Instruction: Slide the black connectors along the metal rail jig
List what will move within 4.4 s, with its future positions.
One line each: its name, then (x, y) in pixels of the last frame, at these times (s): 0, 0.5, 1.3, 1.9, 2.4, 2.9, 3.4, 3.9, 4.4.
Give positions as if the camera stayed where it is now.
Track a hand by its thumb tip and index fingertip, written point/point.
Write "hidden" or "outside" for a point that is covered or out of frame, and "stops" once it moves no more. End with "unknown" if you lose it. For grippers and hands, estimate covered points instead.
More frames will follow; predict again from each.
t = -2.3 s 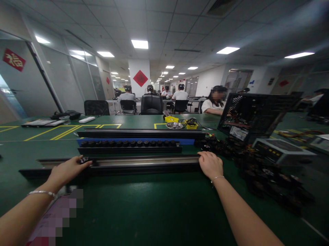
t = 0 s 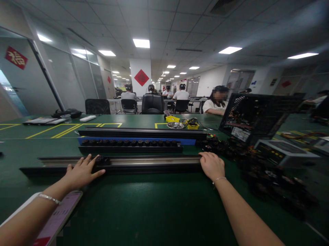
small black connector: (101, 161) (104, 161) (111, 161) (113, 160) (116, 160) (119, 160) (121, 160) (124, 160) (125, 160)
left hand: (102, 168)/(97, 156) (106, 171)/(99, 156) (112, 175)/(105, 157) (115, 175)/(108, 157) (118, 176)/(112, 156) unknown

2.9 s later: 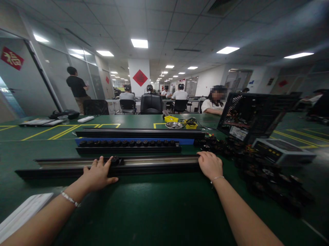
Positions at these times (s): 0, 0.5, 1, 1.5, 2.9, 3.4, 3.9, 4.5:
small black connector: (117, 161) (119, 161) (122, 161) (123, 161) (130, 160) (133, 160) (135, 160) (136, 160)

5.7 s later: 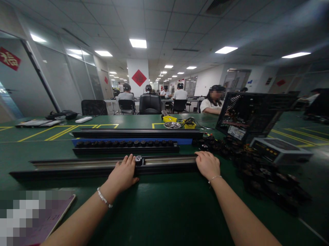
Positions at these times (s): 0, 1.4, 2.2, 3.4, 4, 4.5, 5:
small black connector: (138, 160) (145, 160) (149, 160) (154, 160) (156, 159) (159, 160) (162, 159)
left hand: (135, 178)/(135, 157) (145, 173)/(141, 158) (145, 173)/(145, 159) (147, 173)/(150, 159) stops
right hand: (199, 156)/(195, 154) (199, 156)/(195, 154) (199, 157)/(195, 154) (168, 173)/(158, 164) (169, 172)/(160, 164) (172, 171)/(163, 164) (175, 171)/(166, 163)

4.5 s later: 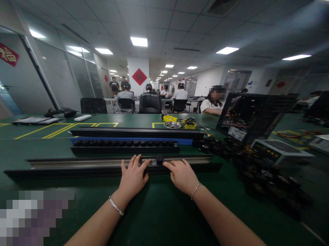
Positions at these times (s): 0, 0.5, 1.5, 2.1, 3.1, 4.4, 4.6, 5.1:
small black connector: (159, 160) (162, 159) (168, 159) (170, 159) (176, 159) (183, 158) stops
right hand: (172, 172)/(163, 164) (175, 172)/(166, 164) (181, 173)/(172, 164) (184, 173)/(174, 163) (188, 172)/(180, 164) (181, 159)/(179, 155) stops

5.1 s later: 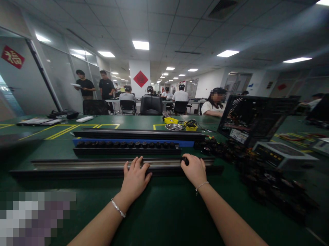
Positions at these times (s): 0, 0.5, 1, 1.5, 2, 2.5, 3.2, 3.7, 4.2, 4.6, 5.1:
small black connector: (186, 161) (187, 161) (191, 160) (192, 160) (195, 160) (197, 160) (202, 160) (205, 159) (208, 159) (211, 160) (214, 159)
right hand: (184, 162)/(182, 159) (186, 162)/(183, 159) (189, 161)/(188, 155) (191, 161)/(190, 155) (194, 161)/(193, 155) (196, 161)/(195, 155) (201, 161)/(199, 155) (204, 162)/(203, 155) (207, 161)/(205, 155) (211, 161)/(209, 155) (213, 161)/(212, 155)

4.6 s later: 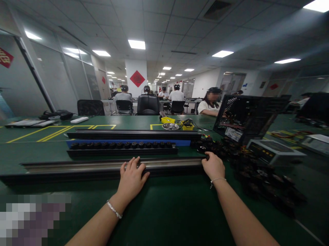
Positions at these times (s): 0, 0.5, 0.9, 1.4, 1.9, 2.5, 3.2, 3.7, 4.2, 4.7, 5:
small black connector: (207, 158) (209, 157) (211, 157) (212, 157) (212, 157) (212, 156) (219, 157) (222, 158) (221, 159) (220, 160) (217, 162)
long black and silver metal rail: (121, 169) (121, 169) (121, 169) (121, 169) (121, 169) (121, 169) (121, 169) (121, 169) (121, 169) (126, 155) (129, 135)
left hand: (147, 172)/(145, 168) (147, 172)/(145, 169) (147, 172)/(145, 168) (147, 172)/(145, 169) (147, 172)/(144, 169) (146, 172)/(145, 168) (146, 172)/(145, 168) (146, 173)/(145, 168) (137, 172)/(142, 168) (139, 159)/(146, 154) (142, 138)/(146, 135)
right hand: (206, 159)/(205, 154) (208, 159)/(207, 154) (209, 158)/(212, 154) (210, 159)/(211, 154) (210, 158)/(211, 154) (210, 158)/(213, 153) (216, 158)/(219, 156) (218, 159)/(221, 157) unknown

